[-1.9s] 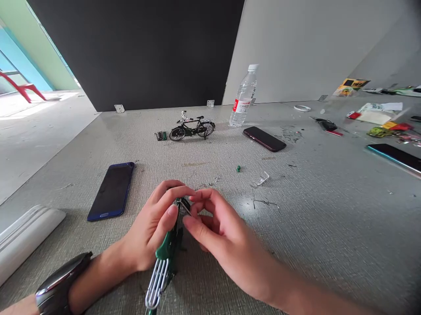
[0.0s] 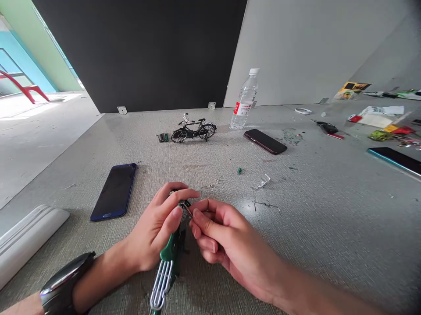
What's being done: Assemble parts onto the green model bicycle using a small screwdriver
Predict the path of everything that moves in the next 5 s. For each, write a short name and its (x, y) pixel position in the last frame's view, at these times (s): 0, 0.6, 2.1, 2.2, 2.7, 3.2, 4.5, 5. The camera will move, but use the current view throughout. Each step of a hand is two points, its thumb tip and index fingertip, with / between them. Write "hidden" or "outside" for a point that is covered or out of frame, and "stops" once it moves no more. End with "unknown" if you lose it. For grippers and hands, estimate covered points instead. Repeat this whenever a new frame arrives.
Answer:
green model bicycle: (169, 251) (171, 246) (183, 244) (183, 245) (184, 245) (183, 246) (183, 247) (187, 247)
small black-handled screwdriver: (190, 213) (209, 186) (218, 209) (219, 211) (212, 214) (214, 215) (211, 216) (213, 220)
left hand: (182, 207)/(199, 198) (179, 207)/(191, 181) (185, 206)/(191, 206) (185, 206)/(191, 207) (186, 204)/(192, 206) (185, 204)/(191, 206) (186, 204)/(191, 209) (188, 207)/(193, 211)
right hand: (189, 206)/(196, 218) (207, 186)/(200, 190) (209, 211)/(207, 217) (214, 212)/(211, 218) (208, 216)/(208, 225) (211, 217)/(210, 217) (205, 209)/(211, 224) (205, 221)/(208, 227)

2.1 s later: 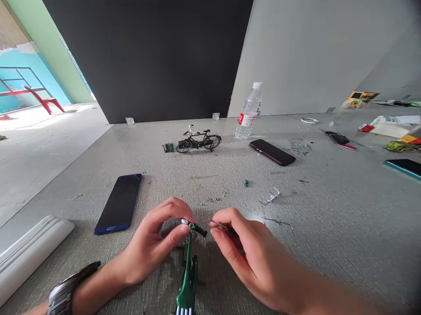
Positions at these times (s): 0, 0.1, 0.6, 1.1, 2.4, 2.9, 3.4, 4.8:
green model bicycle: (189, 270) (189, 270) (189, 270) (189, 271) (188, 272) (193, 273) (194, 276) (177, 266)
small black-handled screwdriver: (225, 229) (226, 231) (219, 234) (221, 235) (218, 236) (220, 242) (206, 236) (217, 240)
left hand: (190, 225)/(197, 224) (190, 224)/(197, 225) (191, 222)/(198, 225) (190, 223)/(197, 224) (191, 223)/(197, 228) (194, 227)/(199, 230) (193, 227)/(198, 231) (181, 208)/(185, 215)
right hand: (216, 231)/(214, 238) (221, 233)/(218, 239) (214, 237)/(215, 247) (218, 237)/(216, 238) (211, 229)/(217, 245) (211, 242)/(215, 249) (204, 233)/(218, 247) (201, 243)/(200, 250)

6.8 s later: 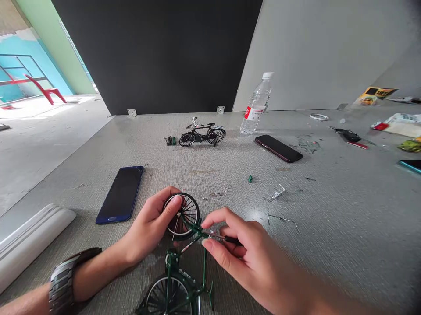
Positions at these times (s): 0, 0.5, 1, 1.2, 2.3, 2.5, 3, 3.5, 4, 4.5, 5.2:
green model bicycle: (181, 259) (180, 260) (181, 259) (181, 260) (181, 263) (181, 263) (181, 265) (182, 266) (182, 267) (184, 270) (184, 271)
small black-handled screwdriver: (227, 239) (226, 240) (227, 240) (227, 240) (233, 230) (233, 228) (233, 227) (234, 229) (233, 232) (227, 232) (228, 232)
left hand: (186, 196)/(182, 212) (186, 198)/(183, 209) (198, 226)/(188, 208) (200, 241)/(189, 208) (200, 242)/(192, 214) (200, 243)/(192, 216) (198, 242)/(193, 216) (200, 241)/(194, 219) (199, 241)/(194, 221) (203, 244)/(196, 225) (204, 243)/(196, 225)
right hand: (206, 240)/(202, 235) (203, 240)/(207, 248) (204, 239)/(210, 249) (205, 238)/(212, 250) (218, 225)/(221, 231) (219, 227)/(220, 228) (219, 226)/(213, 224) (218, 227)/(216, 229) (216, 231)/(216, 235) (212, 235)/(212, 241) (215, 236)/(215, 244)

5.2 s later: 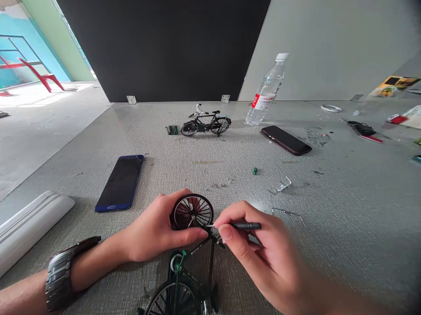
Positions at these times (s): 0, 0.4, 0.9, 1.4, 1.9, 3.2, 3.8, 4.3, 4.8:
green model bicycle: (186, 262) (186, 261) (185, 260) (184, 256) (185, 259) (182, 244) (188, 252) (188, 253) (188, 256)
small black-handled screwdriver: (236, 226) (246, 213) (244, 214) (243, 216) (230, 225) (245, 212) (242, 208) (243, 213) (242, 218)
left hand: (208, 235)/(199, 216) (210, 235)/(197, 218) (205, 234)/(197, 217) (206, 228)/(195, 213) (204, 225)/(199, 211) (196, 196)/(193, 199) (205, 227)/(202, 210) (204, 230)/(202, 212) (203, 230)/(200, 213)
right hand: (221, 229)/(220, 237) (232, 209)/(225, 222) (234, 212)/(234, 216) (233, 212)/(230, 213) (227, 231)/(212, 224) (227, 211)/(235, 228) (234, 203)/(226, 199) (235, 210)/(226, 209) (226, 224)/(223, 220)

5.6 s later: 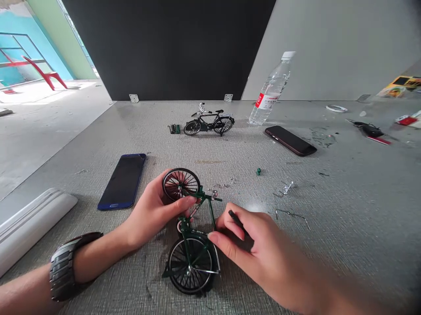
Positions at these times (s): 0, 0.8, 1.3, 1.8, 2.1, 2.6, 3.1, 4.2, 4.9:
green model bicycle: (189, 228) (204, 215) (220, 223) (220, 230) (224, 234) (210, 197) (199, 155) (194, 150) (194, 150)
small black-handled screwdriver: (239, 223) (262, 203) (282, 201) (277, 208) (283, 184) (271, 190) (299, 191) (291, 174) (281, 170)
left hand: (199, 197)/(188, 190) (185, 177)/(186, 187) (201, 204)/(191, 203) (202, 214)/(199, 212) (202, 216)/(201, 217) (191, 196)/(192, 195) (184, 152)/(179, 152) (173, 153)/(163, 146) (187, 216)/(186, 232)
right hand: (212, 230)/(240, 241) (231, 201)/(261, 216) (243, 196)/(278, 213) (241, 205)/(272, 222) (275, 171)/(261, 189) (279, 158)/(270, 184) (308, 154)/(292, 182) (292, 196)/(303, 192) (275, 182)/(298, 187)

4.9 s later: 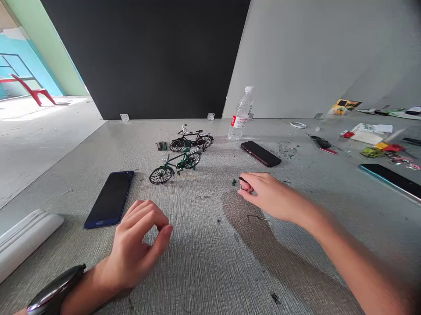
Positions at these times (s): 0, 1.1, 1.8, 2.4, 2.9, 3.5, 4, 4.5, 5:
small black-handled screwdriver: (243, 180) (230, 184) hidden hidden hidden (216, 218) (208, 227) stops
small silver bent metal bicycle part: hidden (188, 220) (181, 209) (181, 208) (181, 208) (182, 213) (179, 224) stops
tiny dark bicycle part: (219, 220) (219, 220) (219, 220) (219, 220) (219, 220) hidden hidden (188, 229) (187, 227)
left hand: (164, 223)/(162, 236) (184, 226)/(185, 226) (183, 217)/(181, 215) (183, 216)/(180, 215) (183, 215)/(180, 214) (182, 216)/(183, 210) (187, 228)/(187, 227) (187, 229)/(188, 234) (186, 227)/(187, 230)
right hand: (240, 190)/(254, 193) (225, 185)/(221, 194) (244, 212)/(251, 219) (234, 212)/(236, 222) (231, 216)/(234, 225) (204, 221)/(195, 221) (194, 229)/(191, 233) stops

